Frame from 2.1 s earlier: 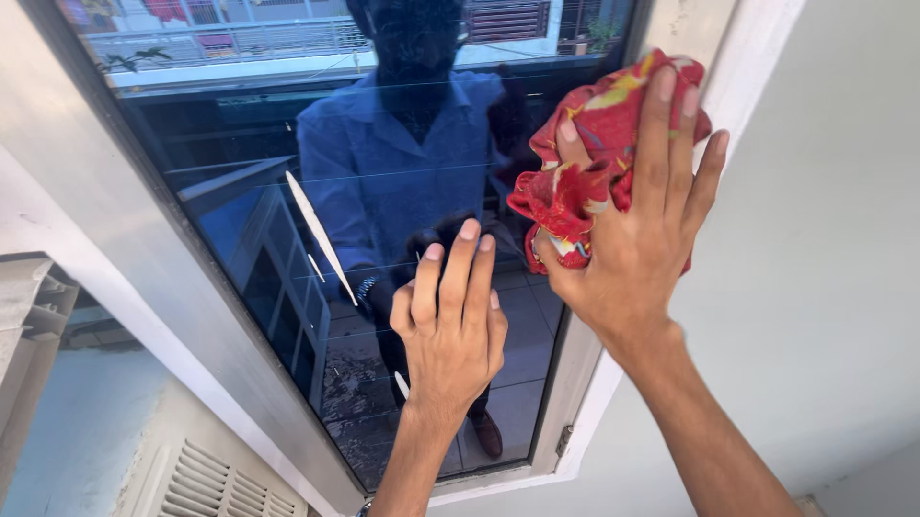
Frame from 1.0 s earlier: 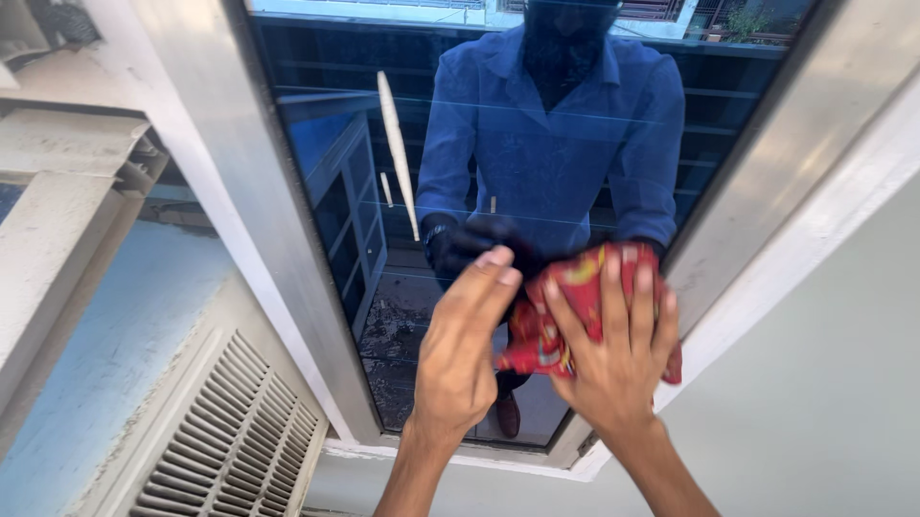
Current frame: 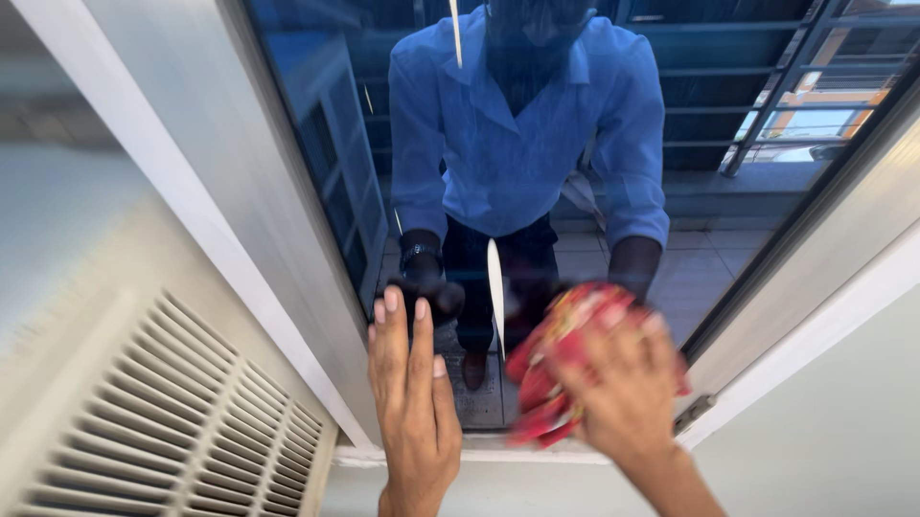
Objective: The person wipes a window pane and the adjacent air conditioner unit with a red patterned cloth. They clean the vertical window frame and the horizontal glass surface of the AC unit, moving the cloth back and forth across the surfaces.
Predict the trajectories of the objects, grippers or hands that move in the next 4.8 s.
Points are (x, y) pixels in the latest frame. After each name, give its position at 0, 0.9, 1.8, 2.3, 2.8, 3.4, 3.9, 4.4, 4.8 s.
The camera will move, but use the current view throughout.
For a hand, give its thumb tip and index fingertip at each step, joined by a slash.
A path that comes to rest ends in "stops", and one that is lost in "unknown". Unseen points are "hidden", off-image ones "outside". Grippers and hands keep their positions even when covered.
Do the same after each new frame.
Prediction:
red patterned cloth: (582, 362) (700, 321) (725, 312) (730, 311) (786, 274) (816, 238) (596, 377) (557, 406) (376, 362)
left hand: (432, 358)/(417, 302) (600, 312)/(603, 260) (590, 301)/(615, 260) (596, 301)/(624, 266) (618, 279)/(645, 236) (615, 281)/(641, 236) (549, 393)/(615, 366) (436, 449)/(445, 426) outside/(287, 451)
right hand: (541, 402)/(548, 346) (652, 331)/(677, 301) (639, 302)/(729, 277) (643, 301)/(775, 276) (676, 271)/(827, 223) (681, 253)/(833, 186) (528, 393)/(529, 375) (513, 425)/(501, 411) (319, 400)/(297, 355)

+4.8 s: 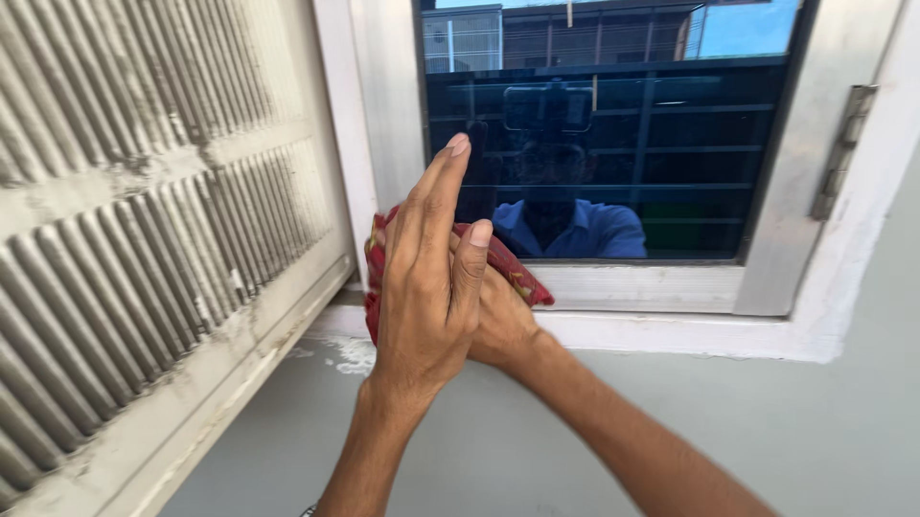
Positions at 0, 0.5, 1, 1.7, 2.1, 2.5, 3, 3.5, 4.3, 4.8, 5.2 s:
red patterned cloth: (467, 266) (465, 206) (441, 57) (469, 268) (529, 257) (497, 235) (438, 240) (467, 291) (575, 279) (766, 192) (755, 266)
left hand: (480, 227)/(459, 150) (435, 264)/(410, 200) (480, 303)/(443, 244) (414, 312)/(410, 303) (475, 294)/(493, 272) (376, 352)/(399, 294) (356, 332)/(365, 282) (399, 291)/(407, 241) (507, 265)/(502, 198) (651, 254)/(676, 187) (649, 191)/(674, 159)
right hand: (412, 304)/(412, 243) (409, 265)/(380, 206) (401, 107)/(377, 40) (460, 309)/(405, 274) (525, 307)/(463, 227) (444, 261)/(437, 214) (412, 304)/(367, 257) (445, 358)/(421, 328) (501, 314)/(499, 263) (696, 215)/(722, 153) (685, 276)/(695, 220)

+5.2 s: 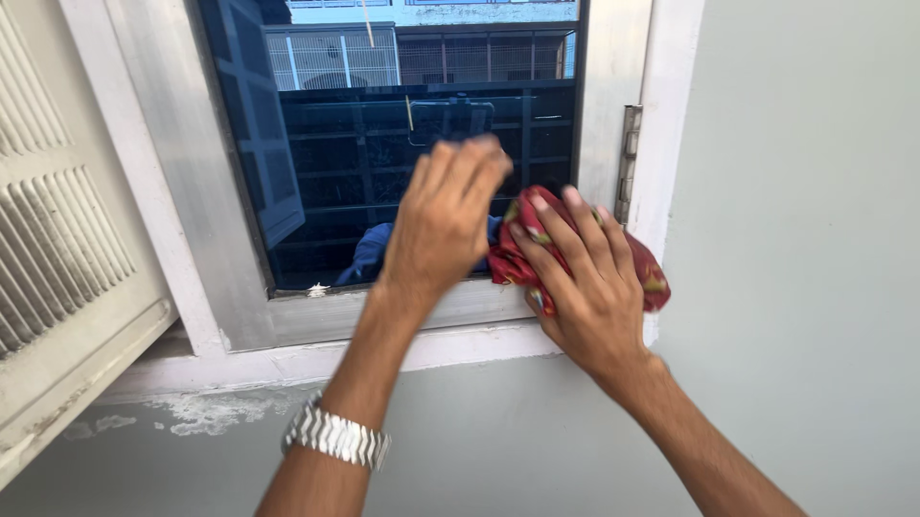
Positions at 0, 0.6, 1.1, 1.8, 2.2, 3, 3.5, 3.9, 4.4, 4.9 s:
red patterned cloth: (572, 256) (585, 162) (580, 228) (511, 114) (566, 206) (558, 71) (512, 131) (372, 192) (288, 103) (250, 28)
left hand: (483, 194)/(501, 163) (488, 191)/(504, 125) (467, 210)/(509, 153) (436, 189)/(429, 126) (453, 190)/(452, 126) (460, 186)/(459, 135) (416, 208)/(383, 145) (322, 241)/(280, 190) (321, 271)/(261, 220) (321, 275)/(279, 217)
right hand: (524, 270)/(517, 219) (539, 198)/(551, 137) (543, 255)/(541, 213) (461, 127)/(438, 93) (532, 249)/(517, 194) (512, 85)/(516, 20) (468, 173)/(455, 93) (323, 237)/(283, 190) (232, 149)/(184, 84) (198, 64)/outside

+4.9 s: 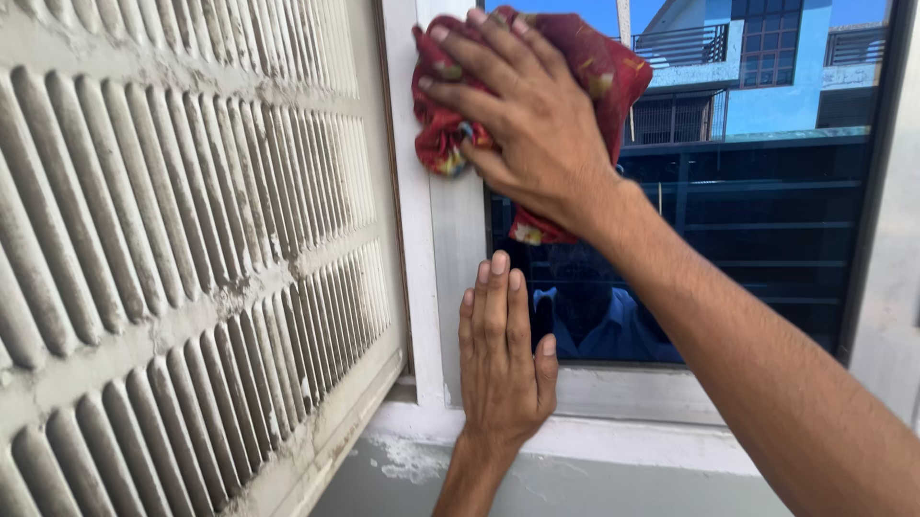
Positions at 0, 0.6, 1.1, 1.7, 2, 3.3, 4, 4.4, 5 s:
red patterned cloth: (520, 112) (530, 358) (686, 385) (851, 418) (906, 243) (810, 414) (729, 407) (910, 353) (889, 329)
left hand: (544, 337)/(514, 277) (447, 311)/(453, 256) (541, 331)/(519, 254) (736, 329)/(745, 257) (745, 335)/(755, 267) (697, 314)/(684, 262) (700, 320)/(691, 265) (734, 292)/(694, 238) (729, 299)/(697, 236)
right hand: (468, 143)/(439, 89) (500, 439)/(488, 405) (609, 438)/(590, 362) (760, 411)/(768, 348) (814, 209)/(861, 146) (722, 440)/(695, 398) (622, 429)/(612, 410) (825, 325)/(814, 287) (784, 347)/(783, 286)

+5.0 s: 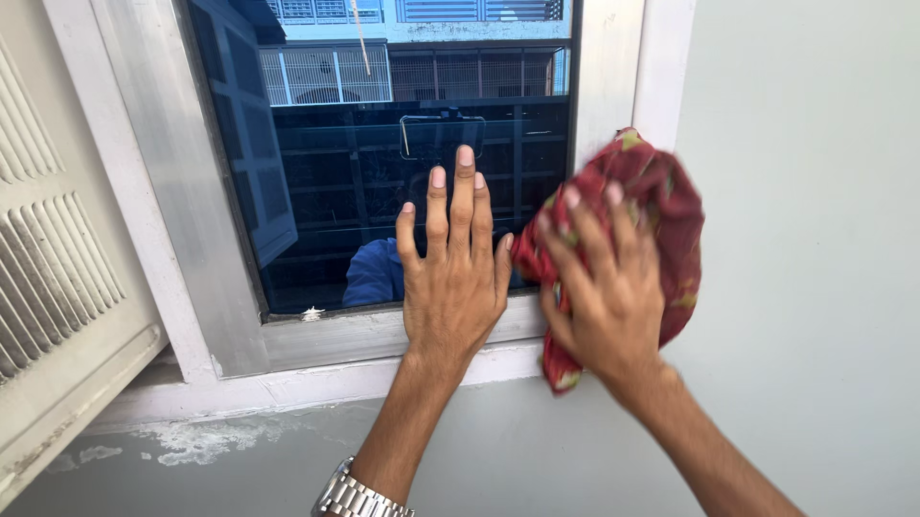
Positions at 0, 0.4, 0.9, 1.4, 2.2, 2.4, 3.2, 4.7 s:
red patterned cloth: (618, 251) (636, 114) (596, 316) (531, 378) (432, 255) (430, 224) (407, 280) (231, 201)
left hand: (510, 239)/(477, 180) (510, 240)/(477, 178) (503, 240)/(498, 183) (527, 327)/(544, 325) (448, 295)/(435, 225) (480, 240)/(414, 162) (458, 309)/(475, 254) (297, 192)/(231, 119)
right hand: (553, 277)/(543, 222) (562, 122)/(554, 67) (528, 356)/(513, 307) (497, 384)/(474, 362) (538, 246)/(512, 200) (543, 246)/(523, 192) (517, 251)/(492, 202) (483, 266)/(501, 196)

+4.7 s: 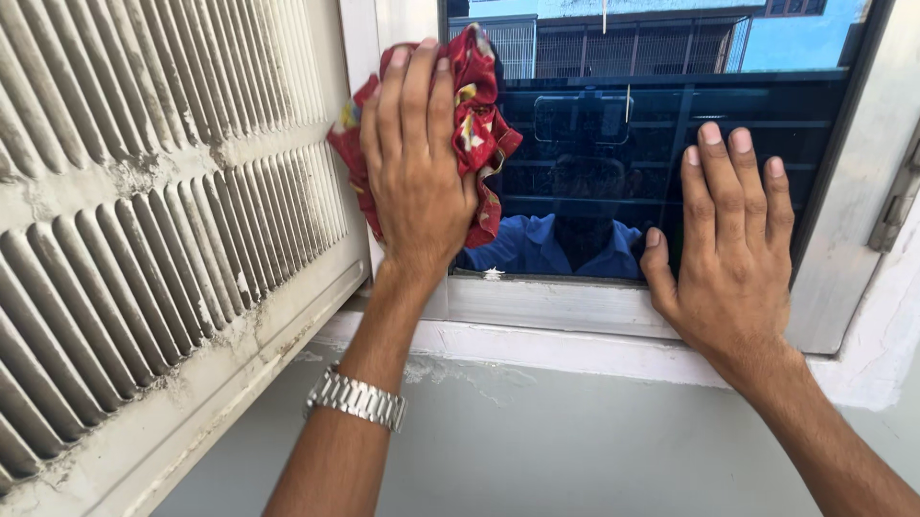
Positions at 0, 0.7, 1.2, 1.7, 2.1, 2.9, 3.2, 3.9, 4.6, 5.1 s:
red patterned cloth: (428, 146) (442, 199) (560, 297) (552, 277) (523, 287) (474, 310) (637, 292) (780, 217) (802, 277) (913, 261)
left hand: (481, 142)/(443, 70) (507, 205)/(443, 138) (595, 340)/(619, 269) (623, 303)/(599, 223) (583, 324)/(574, 251) (533, 330)/(520, 280) (697, 325)/(703, 244) (814, 230)/(871, 178) (842, 323)/(916, 293) (816, 203)/(855, 150)
right hand: (659, 233)/(697, 158) (653, 247)/(682, 176) (686, 231)/(693, 161) (723, 227)/(686, 167) (836, 251)/(781, 199) (819, 259)/(778, 217) (837, 258)/(794, 213) outside outside (861, 291)/outside

